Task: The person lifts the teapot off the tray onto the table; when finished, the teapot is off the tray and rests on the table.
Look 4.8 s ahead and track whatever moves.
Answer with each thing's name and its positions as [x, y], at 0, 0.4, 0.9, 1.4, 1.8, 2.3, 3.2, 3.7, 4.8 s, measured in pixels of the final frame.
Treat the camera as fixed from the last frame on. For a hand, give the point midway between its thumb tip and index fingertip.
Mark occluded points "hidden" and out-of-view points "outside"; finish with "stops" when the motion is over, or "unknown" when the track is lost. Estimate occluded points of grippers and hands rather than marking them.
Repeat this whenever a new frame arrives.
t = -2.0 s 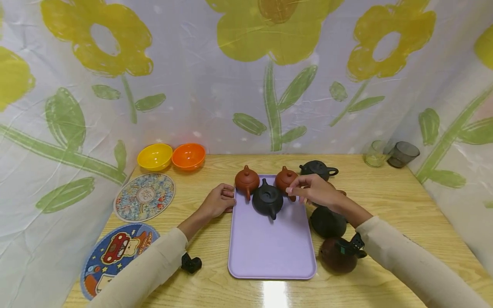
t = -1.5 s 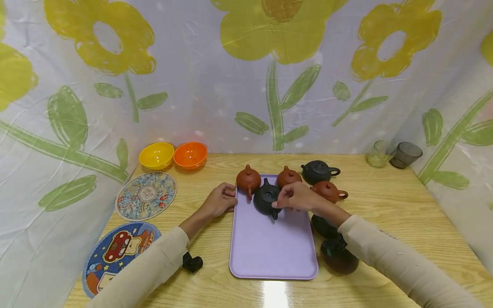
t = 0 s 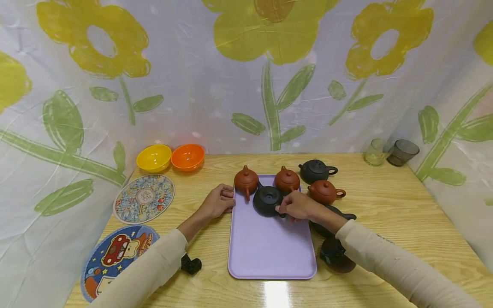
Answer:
black clay teapot: [267, 201] [270, 204] [273, 206] [284, 202] [293, 198] [314, 190] [349, 175] [359, 178] [352, 184]
right hand: [272, 210] [277, 209] [283, 209] [296, 205] [307, 202] [326, 193] [359, 179] [366, 180] [360, 183]

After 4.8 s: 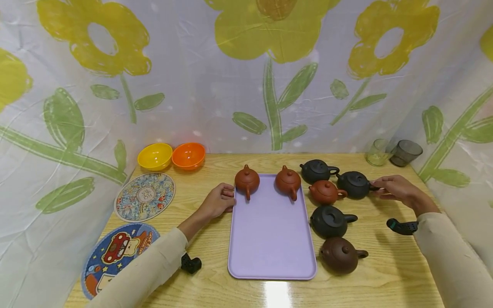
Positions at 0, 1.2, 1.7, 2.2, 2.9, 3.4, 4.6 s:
right hand: [362, 183] [364, 172] [337, 168] [292, 175] [253, 191] [244, 193] [246, 190]

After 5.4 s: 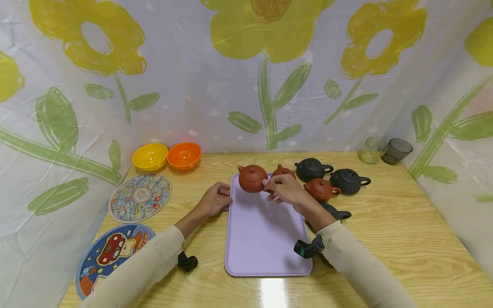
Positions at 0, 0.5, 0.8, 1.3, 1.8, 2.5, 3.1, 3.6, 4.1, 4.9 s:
red clay teapot: [252, 179] [272, 179] [289, 184] [307, 196] [320, 201] [342, 201] [358, 199] [356, 203] stops
right hand: [257, 185] [280, 185] [299, 190] [319, 199] [333, 204] [354, 201] [368, 200] [365, 205] [364, 204] [372, 199]

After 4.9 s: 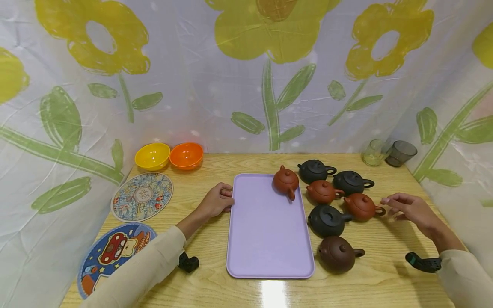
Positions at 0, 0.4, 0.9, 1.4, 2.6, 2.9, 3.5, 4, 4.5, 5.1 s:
red clay teapot: [286, 181] [286, 181] [286, 181] [286, 181] [275, 183] stops
right hand: [375, 202] [361, 190] [317, 179] [293, 175] [275, 177] [275, 178] [280, 190] [280, 190] [279, 191] [279, 187]

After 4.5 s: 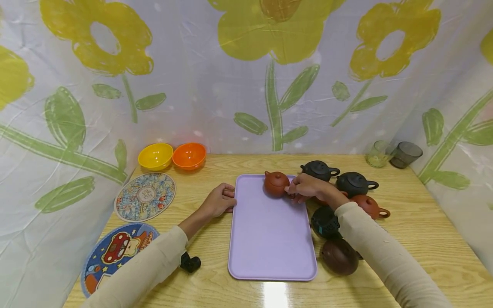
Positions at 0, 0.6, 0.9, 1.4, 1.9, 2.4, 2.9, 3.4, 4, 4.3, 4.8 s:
red clay teapot: [277, 184] [276, 183] [276, 183] [277, 182] [282, 183] [292, 186] [304, 194] [320, 204] [356, 222] [368, 229] [379, 236]
right hand: [282, 192] [282, 188] [283, 188] [286, 187] [290, 187] [303, 191] [316, 199] [333, 211] [370, 226] [382, 233] [390, 239]

